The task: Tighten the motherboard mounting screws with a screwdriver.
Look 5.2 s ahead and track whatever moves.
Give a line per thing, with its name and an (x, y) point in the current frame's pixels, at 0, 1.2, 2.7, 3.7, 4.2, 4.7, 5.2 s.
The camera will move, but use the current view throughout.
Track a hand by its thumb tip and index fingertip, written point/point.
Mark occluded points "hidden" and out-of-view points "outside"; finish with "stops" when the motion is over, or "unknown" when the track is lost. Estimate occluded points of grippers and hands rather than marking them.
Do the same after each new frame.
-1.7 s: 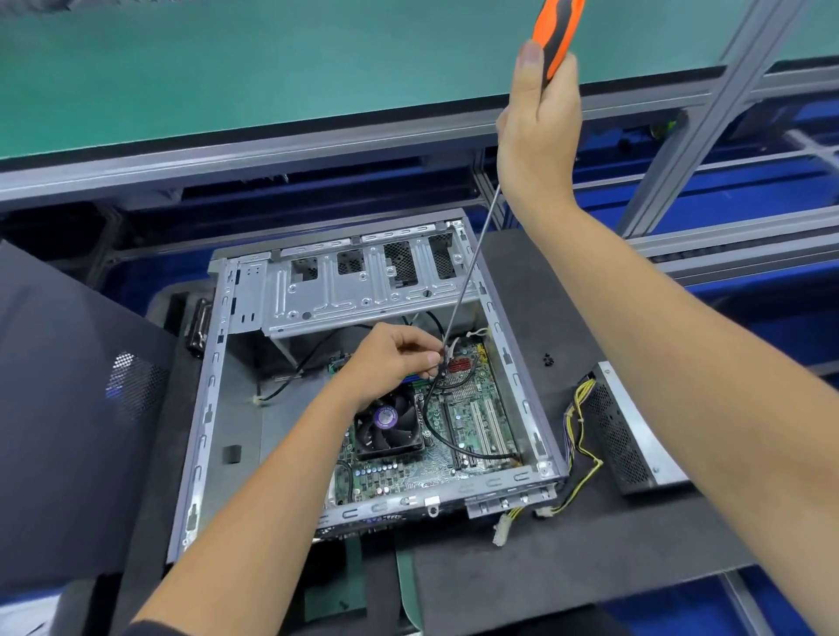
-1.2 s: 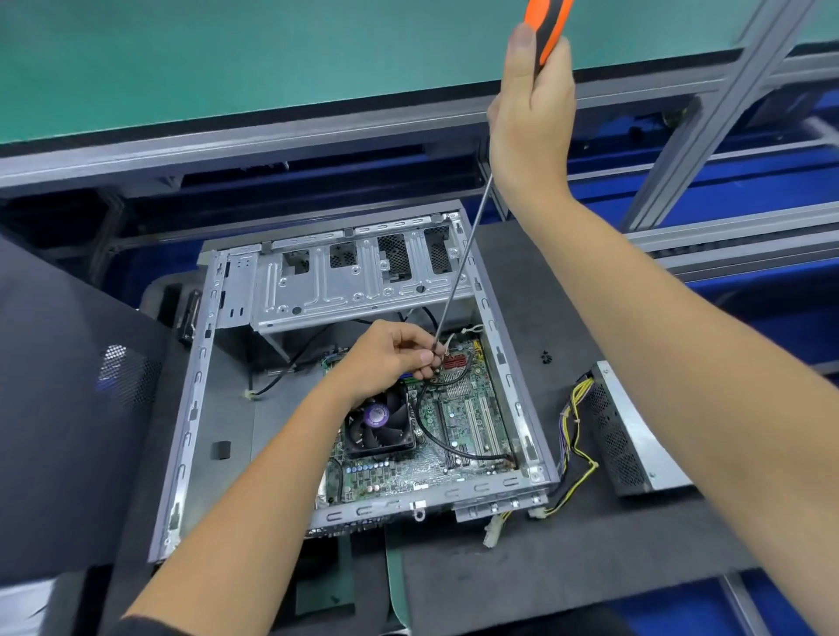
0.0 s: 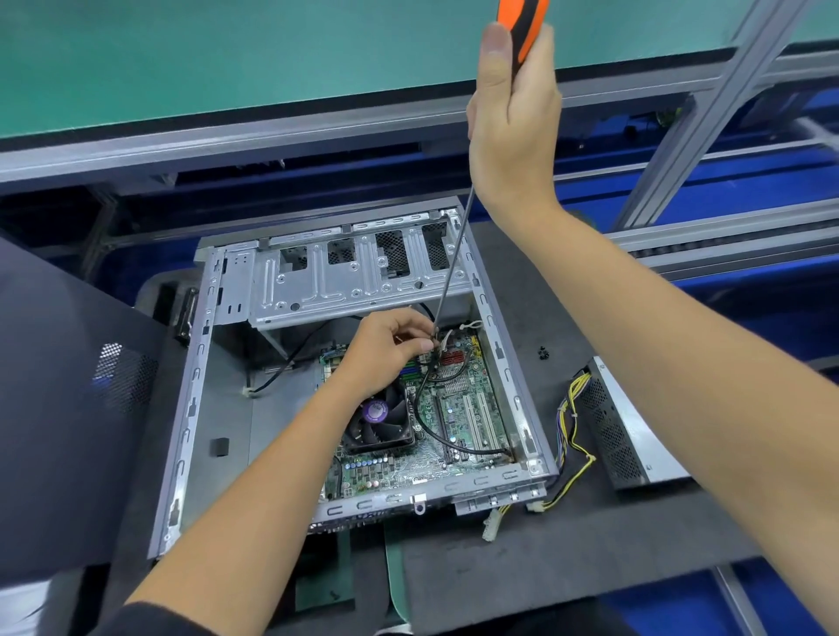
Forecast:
long screwdriver with orange and black handle: (514, 68) (498, 113) (445, 196) (406, 250) (417, 256) (427, 255) (429, 242)
left hand: (431, 343)/(436, 331) (431, 377)/(420, 355) (406, 358)/(422, 379) (438, 353)/(434, 365) (436, 366)/(433, 365) stops
right hand: (489, 40)/(485, 66) (475, 83)/(474, 102) (422, 177)/(436, 190) (355, 220)/(369, 172) (350, 204)/(405, 184) (417, 205)/(400, 213) (412, 186)/(427, 193)

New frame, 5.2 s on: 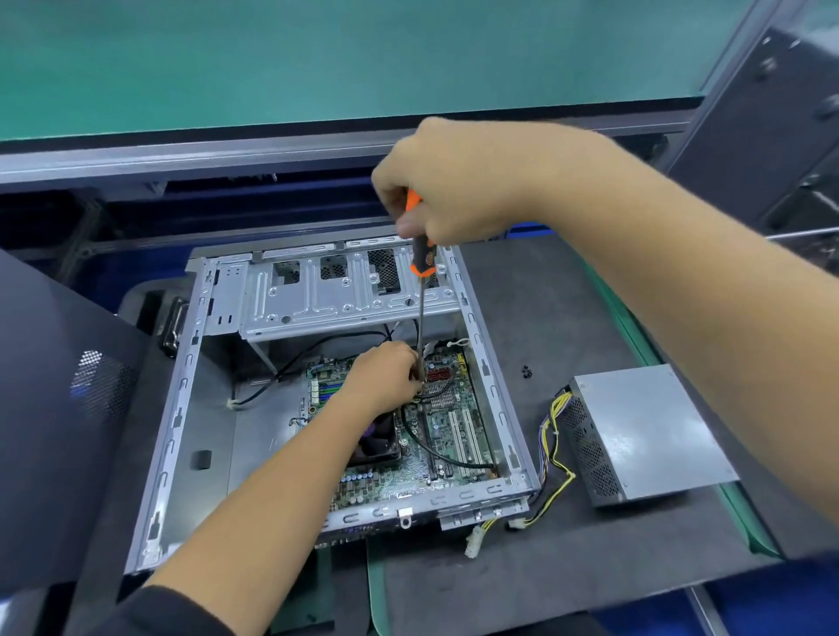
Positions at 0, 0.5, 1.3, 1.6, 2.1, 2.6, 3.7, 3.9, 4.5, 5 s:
long screwdriver with orange and black handle: (423, 262) (414, 275) (426, 271) (419, 265) (427, 270) (417, 274) (466, 269) (474, 273) (472, 269) (473, 261)
left hand: (422, 380)/(417, 378) (416, 384)/(417, 382) (413, 381)/(419, 381) (414, 381)/(418, 383) (417, 381)/(417, 376) (413, 384)/(418, 385) (443, 371)/(435, 373) (444, 392)/(443, 395) (452, 383)/(459, 382) (459, 380)/(454, 381)
right hand: (409, 210)/(423, 217) (365, 207)/(423, 212) (381, 216)/(434, 217) (398, 214)/(420, 218) (388, 207)/(442, 217) (383, 226)/(430, 227) (442, 221)/(452, 207) (450, 229)/(458, 212) (449, 225)/(458, 210) (448, 216)/(462, 201)

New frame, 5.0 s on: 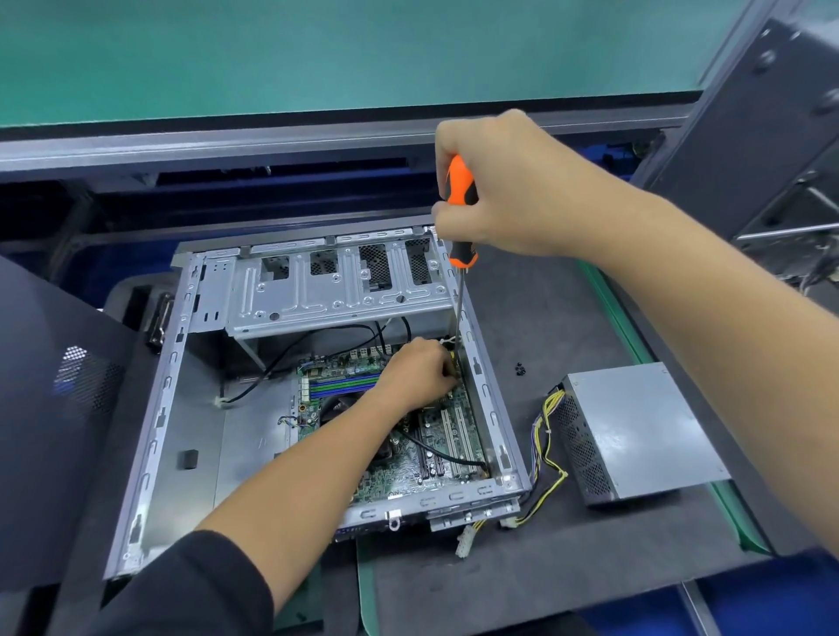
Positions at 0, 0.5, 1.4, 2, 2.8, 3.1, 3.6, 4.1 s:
long screwdriver with orange and black handle: (463, 257) (460, 267) (458, 246) (641, 43) (618, 222) (639, 206) (640, 50) (424, 127)
small black screw: hidden hidden hidden hidden hidden (590, 355) (497, 318) (373, 383)
left hand: (451, 377)/(446, 378) (458, 379)/(454, 366) (453, 377)/(446, 371) (556, 330)/(542, 323) (524, 342)/(524, 343) (540, 342)/(538, 339) (471, 289)/(483, 286) (396, 391)/(391, 383)
right hand: (437, 210)/(452, 195) (437, 223)/(446, 208) (433, 195)/(445, 182) outside (628, 162)/(626, 188) (646, 151)/(651, 174) outside (419, 36)/(427, 83)

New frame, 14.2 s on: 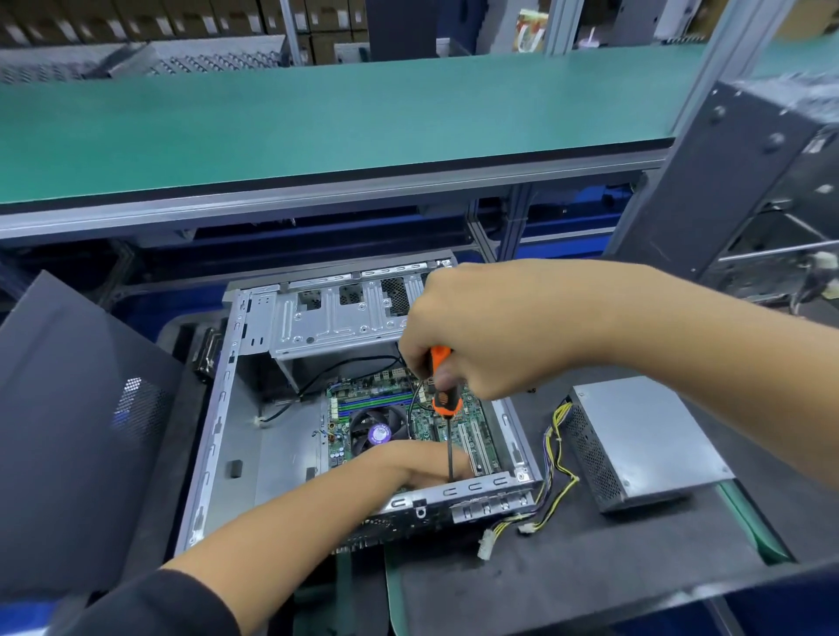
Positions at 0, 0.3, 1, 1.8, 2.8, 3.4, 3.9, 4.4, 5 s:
long screwdriver with orange and black handle: (447, 404) (443, 390) (511, 169) (558, 293) (565, 228) (448, 167) (401, 193) (386, 195) (410, 242)
small black screw: hidden hidden hidden hidden hidden (424, 369) (390, 389) hidden hidden
right hand: (403, 375)/(428, 371) (407, 371)/(417, 339) (484, 59)/(517, 92) (542, 247)/(565, 260) (550, 175)/(571, 192) (437, 70)/(453, 103) (382, 101)/(398, 131) (352, 151)/(374, 187) (383, 205)/(382, 190)

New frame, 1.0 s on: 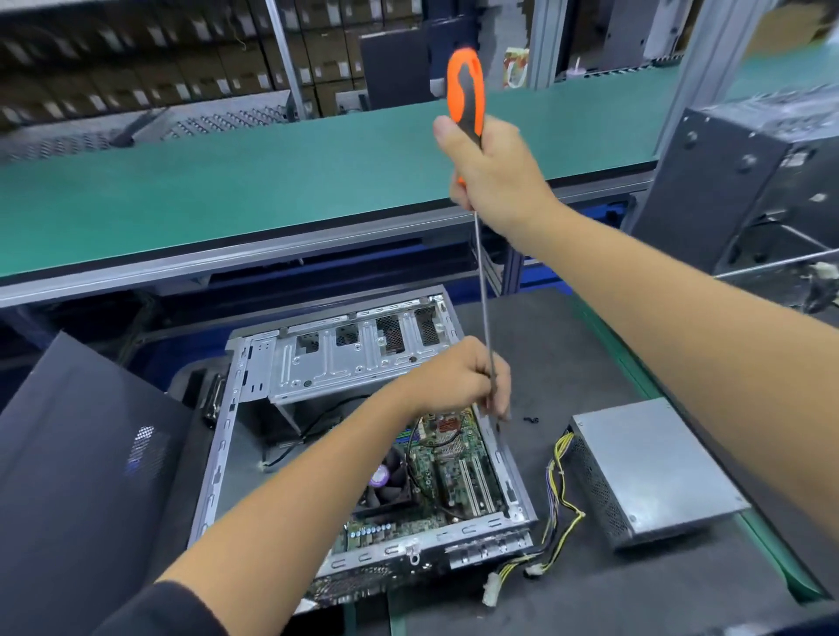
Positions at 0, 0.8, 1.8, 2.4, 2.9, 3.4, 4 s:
long screwdriver with orange and black handle: (476, 216) (549, 322) (548, 259) (422, 215) (379, 243) (363, 247) (383, 292)
small black screw: hidden hidden hidden (411, 410) (379, 432) hidden hidden
left hand: (475, 394)/(502, 414) (532, 405)/(530, 403) (555, 346)/(554, 350) (421, 401)/(427, 399) (388, 432)/(384, 439) (425, 457)/(414, 454) (458, 475)/(451, 475)
right hand: (440, 122)/(471, 149) (530, 277)/(553, 289) (529, 209)/(550, 224) (404, 131)/(420, 159) (355, 162)/(370, 188) (328, 210)/(351, 241) (353, 262)/(355, 245)

